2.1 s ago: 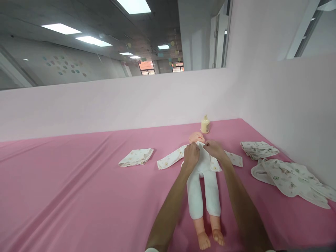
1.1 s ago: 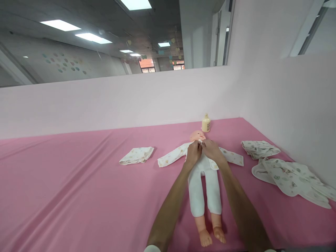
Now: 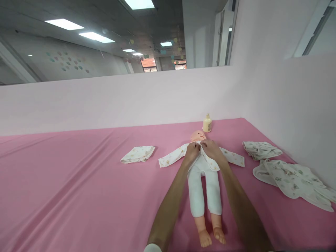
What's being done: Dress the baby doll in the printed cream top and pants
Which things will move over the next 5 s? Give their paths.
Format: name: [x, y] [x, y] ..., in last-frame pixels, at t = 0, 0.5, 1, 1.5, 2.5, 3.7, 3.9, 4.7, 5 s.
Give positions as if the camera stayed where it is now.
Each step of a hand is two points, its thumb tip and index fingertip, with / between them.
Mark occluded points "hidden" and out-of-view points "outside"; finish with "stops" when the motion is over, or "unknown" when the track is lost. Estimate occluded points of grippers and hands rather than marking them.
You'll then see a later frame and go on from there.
left hand: [199, 146]/[197, 150] [199, 147]/[199, 150] [201, 147]/[199, 150] [200, 146]/[198, 151] [199, 149]/[198, 150] [201, 161]/[203, 163] [201, 163]/[204, 165] [201, 159]/[203, 164] [199, 159]/[200, 165]
right hand: [205, 145]/[200, 149] [203, 145]/[202, 150] [203, 146]/[200, 148] [203, 145]/[204, 150] [204, 159]/[204, 149] [208, 161]/[202, 159] [208, 163]/[202, 159] [205, 165]/[198, 164] [205, 166]/[198, 165]

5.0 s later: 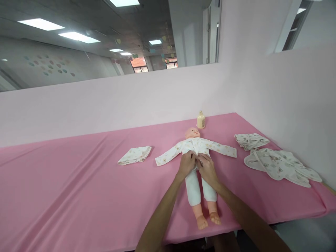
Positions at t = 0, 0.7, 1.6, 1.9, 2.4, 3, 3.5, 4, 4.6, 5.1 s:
left hand: [194, 154]/[195, 160] [194, 154]/[194, 160] [194, 156]/[194, 161] [194, 155]/[194, 161] [193, 156]/[193, 162] [190, 170]/[194, 170] [184, 170]/[186, 169] [177, 155]/[181, 155] [178, 155]/[180, 155] [154, 159]/[155, 157]
right hand: [199, 160]/[193, 160] [199, 156]/[195, 155] [200, 160]/[193, 155] [199, 160]/[194, 153] [198, 161]/[192, 156] [207, 167]/[204, 169] [212, 166]/[211, 168] [213, 151]/[211, 155] [208, 144]/[205, 141] [207, 147]/[205, 145]

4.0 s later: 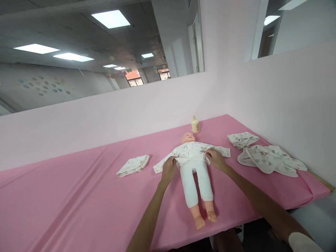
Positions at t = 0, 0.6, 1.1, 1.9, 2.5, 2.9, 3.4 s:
printed cream baby pants: [133, 165] [133, 165] [133, 165] [135, 162] [134, 187] [170, 202] [173, 193]
left hand: [174, 160]/[177, 160] [176, 160]/[178, 160] [152, 167]/[154, 165] [133, 165]/[133, 163] [119, 160]/[117, 165] [137, 167]/[147, 161] [136, 162]/[139, 167]
right hand: [207, 153]/[206, 157] [202, 146]/[200, 144] [202, 149]/[200, 148] [202, 151]/[199, 149] [141, 207]/[138, 166] [166, 152]/[174, 162] [195, 143]/[194, 145]

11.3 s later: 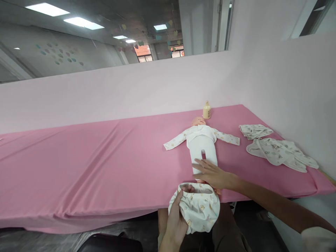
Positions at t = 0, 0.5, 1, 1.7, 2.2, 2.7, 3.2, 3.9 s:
printed cream baby pants: [197, 208] [204, 212] [198, 212] [205, 208] [206, 210] [204, 199] [204, 193] [202, 191]
left hand: [187, 190]/[188, 187] [192, 198]/[194, 193] [191, 190]/[196, 185] [189, 185]/[197, 178] [190, 181]/[199, 175] [192, 185]/[200, 175] [196, 190]/[195, 190] [198, 189]/[187, 179]
right hand: [207, 177]/[195, 179] [201, 174]/[190, 170] [198, 173]/[188, 167] [198, 182]/[190, 188] [196, 200]/[192, 198] [202, 179]/[202, 179] [202, 169]/[199, 164] [195, 164]/[199, 165]

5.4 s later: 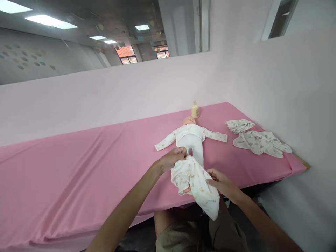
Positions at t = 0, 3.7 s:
printed cream baby pants: [196, 182] [201, 173]
right hand: [207, 178]/[204, 176] [217, 179]/[203, 171]

